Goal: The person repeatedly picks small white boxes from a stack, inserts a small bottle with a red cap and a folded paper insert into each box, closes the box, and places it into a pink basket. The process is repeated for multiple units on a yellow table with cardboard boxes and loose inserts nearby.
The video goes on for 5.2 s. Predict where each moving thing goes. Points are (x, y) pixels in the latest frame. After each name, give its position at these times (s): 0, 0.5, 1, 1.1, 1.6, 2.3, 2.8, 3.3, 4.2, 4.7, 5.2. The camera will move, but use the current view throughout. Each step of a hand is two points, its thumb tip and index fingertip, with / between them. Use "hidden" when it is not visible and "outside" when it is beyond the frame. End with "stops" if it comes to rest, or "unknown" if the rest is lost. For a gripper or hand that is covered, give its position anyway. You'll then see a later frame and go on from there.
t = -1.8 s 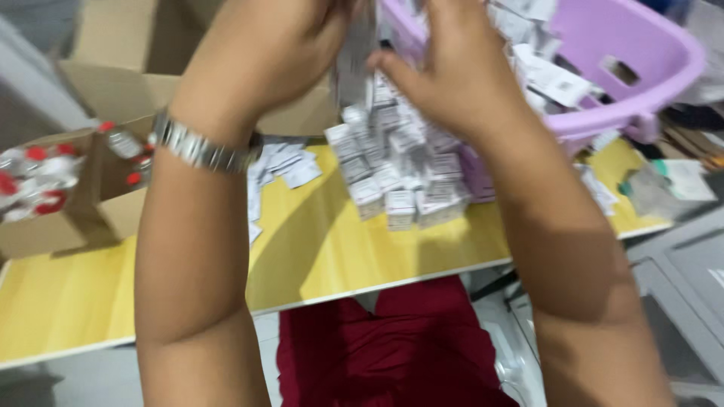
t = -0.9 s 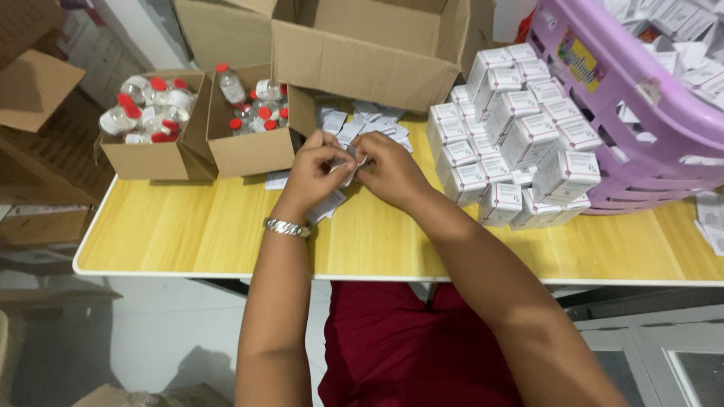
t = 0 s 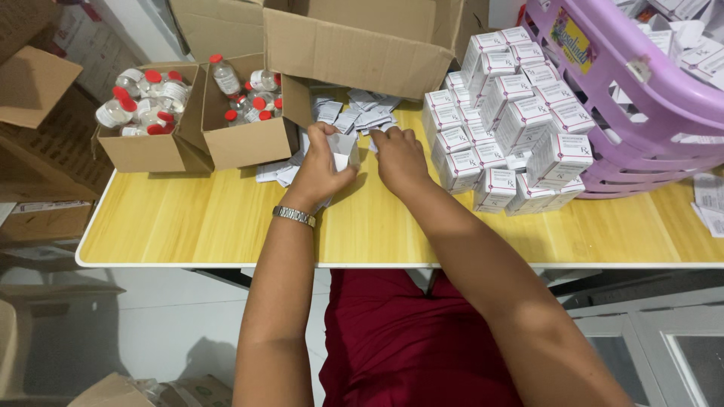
small white medicine carton: (343, 153) (353, 146) (290, 137) (275, 144) (239, 139) (368, 167) (365, 163) (361, 157) (337, 148) (349, 147) (343, 147)
clear bottle with red cap: (264, 80) (264, 80) (264, 80) (264, 80) (303, 100) (364, 132) (371, 156) (361, 156) (340, 145) (350, 146) (344, 146)
folded paper insert: hidden hidden hidden (393, 136) (393, 136) hidden hidden (385, 149) (355, 130) (372, 129) (354, 138)
left hand: (354, 167)/(331, 132) (359, 158)/(330, 120) (303, 145)/(256, 124) (292, 146)/(244, 140) (253, 135)/(213, 153) (386, 176)/(356, 146) (387, 179)/(357, 147) (363, 166)/(344, 142) (352, 150)/(323, 132) (356, 158)/(334, 133) (351, 151)/(330, 138)
right hand: (384, 157)/(374, 132) (386, 138)/(374, 125) (319, 107)/(308, 91) (293, 95)/(280, 79) (268, 103)/(264, 99) (361, 124)/(364, 112) (376, 160)/(374, 151) (393, 164)/(403, 136) (362, 134)/(364, 121) (367, 133)/(372, 125) (357, 146)/(361, 138)

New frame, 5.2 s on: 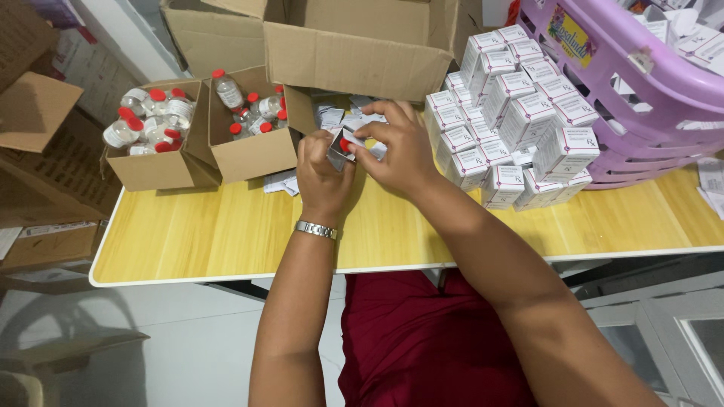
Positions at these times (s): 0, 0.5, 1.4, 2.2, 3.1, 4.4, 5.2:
small white medicine carton: (344, 148) (348, 143) (365, 153) (358, 153) (362, 151) (367, 150) (520, 143)
small white medicine carton: (566, 153) (566, 153) (566, 153) (566, 153) (566, 153) (566, 153) (585, 145)
left hand: (351, 151)/(330, 140) (357, 152)/(329, 143) (375, 165)/(353, 142) (338, 145)/(346, 139) (360, 165)/(347, 139) (376, 159)/(364, 136) (553, 158)/(533, 133)
right hand: (358, 146)/(361, 138) (359, 134)/(360, 129) (371, 140)/(367, 125) (359, 156)/(362, 138) (365, 144)/(364, 140) (363, 130)/(360, 117) (575, 162)/(606, 143)

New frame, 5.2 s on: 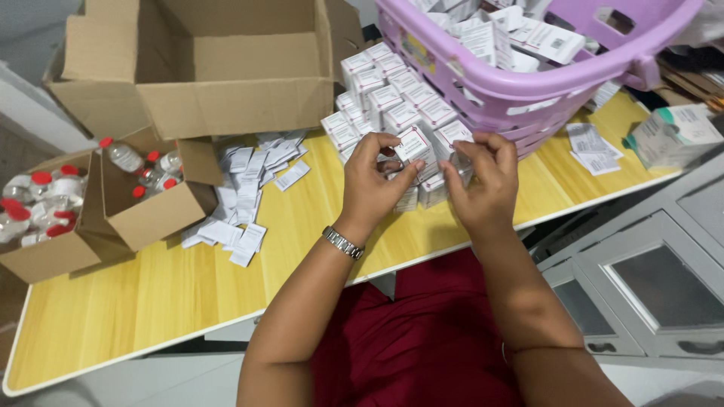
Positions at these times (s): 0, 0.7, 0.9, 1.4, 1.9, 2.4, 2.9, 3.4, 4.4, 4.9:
small white medicine carton: hidden hidden hidden hidden hidden hidden hidden hidden (243, 151) (230, 142)
left hand: (420, 164)/(399, 146) (436, 148)/(418, 118) (440, 65)/(436, 50) (474, 54)/(493, 17) (458, 77)/(462, 70) (454, 69)/(459, 66) (453, 76)/(466, 62) unknown
right hand: (439, 164)/(456, 144) (500, 60)/(511, 58) (472, 24)/outside (513, 96)/(481, 81) (523, 104)/(476, 85) (508, 98)/(483, 93) (508, 92)/(503, 86) (472, 6)/outside (269, 193)/(257, 151) (283, 170)/(275, 146)

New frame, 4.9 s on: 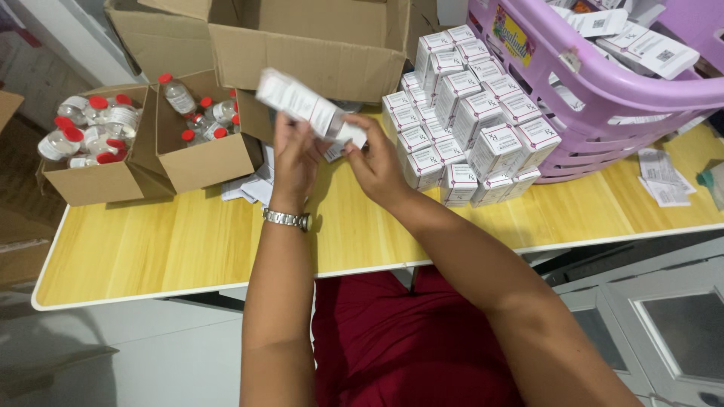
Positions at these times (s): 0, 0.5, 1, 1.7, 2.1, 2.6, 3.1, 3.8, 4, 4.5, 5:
small white medicine carton: (303, 106) (302, 107) (317, 107) (322, 109) (316, 112) (311, 120) (341, 136) (334, 143) (334, 155) (334, 162) (334, 162)
left hand: (309, 128)/(291, 89) (324, 142)/(280, 86) (329, 136)/(298, 91) (340, 141)/(306, 91) (333, 146)/(304, 92) (333, 156)/(296, 100) (348, 159)/(331, 136) (339, 168)/(326, 153) (342, 179)/(325, 135) (317, 179)/(322, 146) (299, 197)/(309, 177)
right hand: (351, 145)/(348, 118) (348, 159)/(342, 123) (351, 144)/(359, 124) (358, 138)/(369, 123) (355, 143)/(360, 127) (348, 145)/(355, 128) (347, 161)/(337, 144) (337, 149)/(339, 122) (335, 154)/(338, 136) (329, 171)/(349, 157) (329, 175)/(343, 158)

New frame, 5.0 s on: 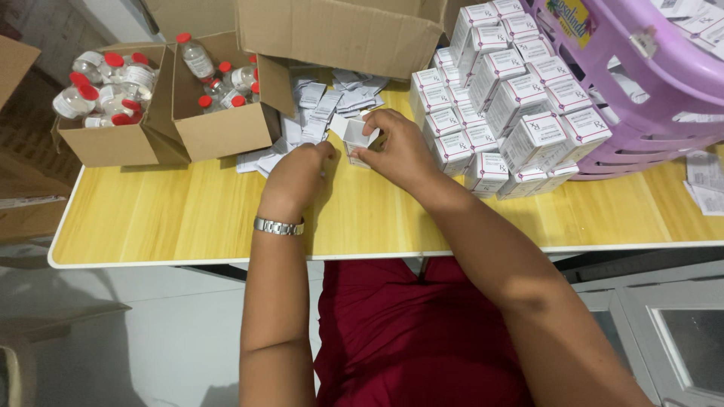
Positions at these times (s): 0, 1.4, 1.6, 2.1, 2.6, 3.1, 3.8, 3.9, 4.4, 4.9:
small white medicine carton: (361, 139) (356, 145) (359, 151) (355, 140) (354, 141) (355, 141) (356, 154) (354, 158) (358, 163) (354, 164)
clear bottle with red cap: (196, 58) (196, 58) (196, 58) (196, 58) (249, 73) (304, 88) (329, 125) (333, 126) (341, 134) (345, 140)
left hand: (321, 173)/(332, 153) (347, 126)/(349, 117) (343, 134)/(349, 124) (273, 65)/(275, 57) (201, 52)/(197, 40) (296, 82)/(289, 59) (331, 122)/(319, 101) (333, 125)/(320, 103) (336, 131)/(322, 108) (341, 138)/(334, 114)
right hand: (354, 153)/(371, 135) (355, 157)/(359, 116) (357, 158)/(349, 126) (347, 158)/(345, 134) (347, 159)/(344, 137) (347, 161)/(343, 136) (354, 145)/(359, 131) (356, 146)/(361, 134) (364, 138)/(359, 133) (368, 135)/(357, 132)

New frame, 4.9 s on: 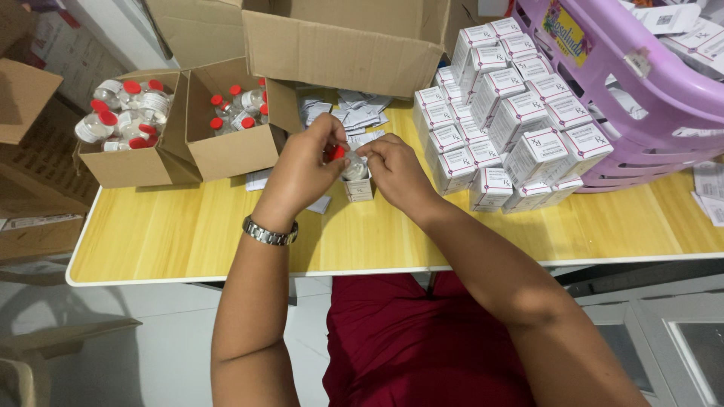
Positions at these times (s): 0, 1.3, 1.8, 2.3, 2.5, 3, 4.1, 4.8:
clear bottle with red cap: (350, 164) (352, 170) (317, 144) (327, 150) (322, 147) (337, 153) (340, 164) (346, 175)
left hand: (346, 160)/(338, 139) (350, 169)/(355, 153) (303, 112)/(300, 122) (301, 107)/(319, 123) (293, 112)/(310, 125) (327, 159)/(327, 142) (340, 171)/(333, 152) (342, 184)/(340, 157)
right hand: (372, 156)/(361, 153) (364, 156)/(369, 136) (356, 157)/(363, 151) (362, 164)/(350, 160) (358, 171)/(348, 161) (356, 169)/(356, 145) (354, 158)/(352, 153) (361, 158)/(350, 158)

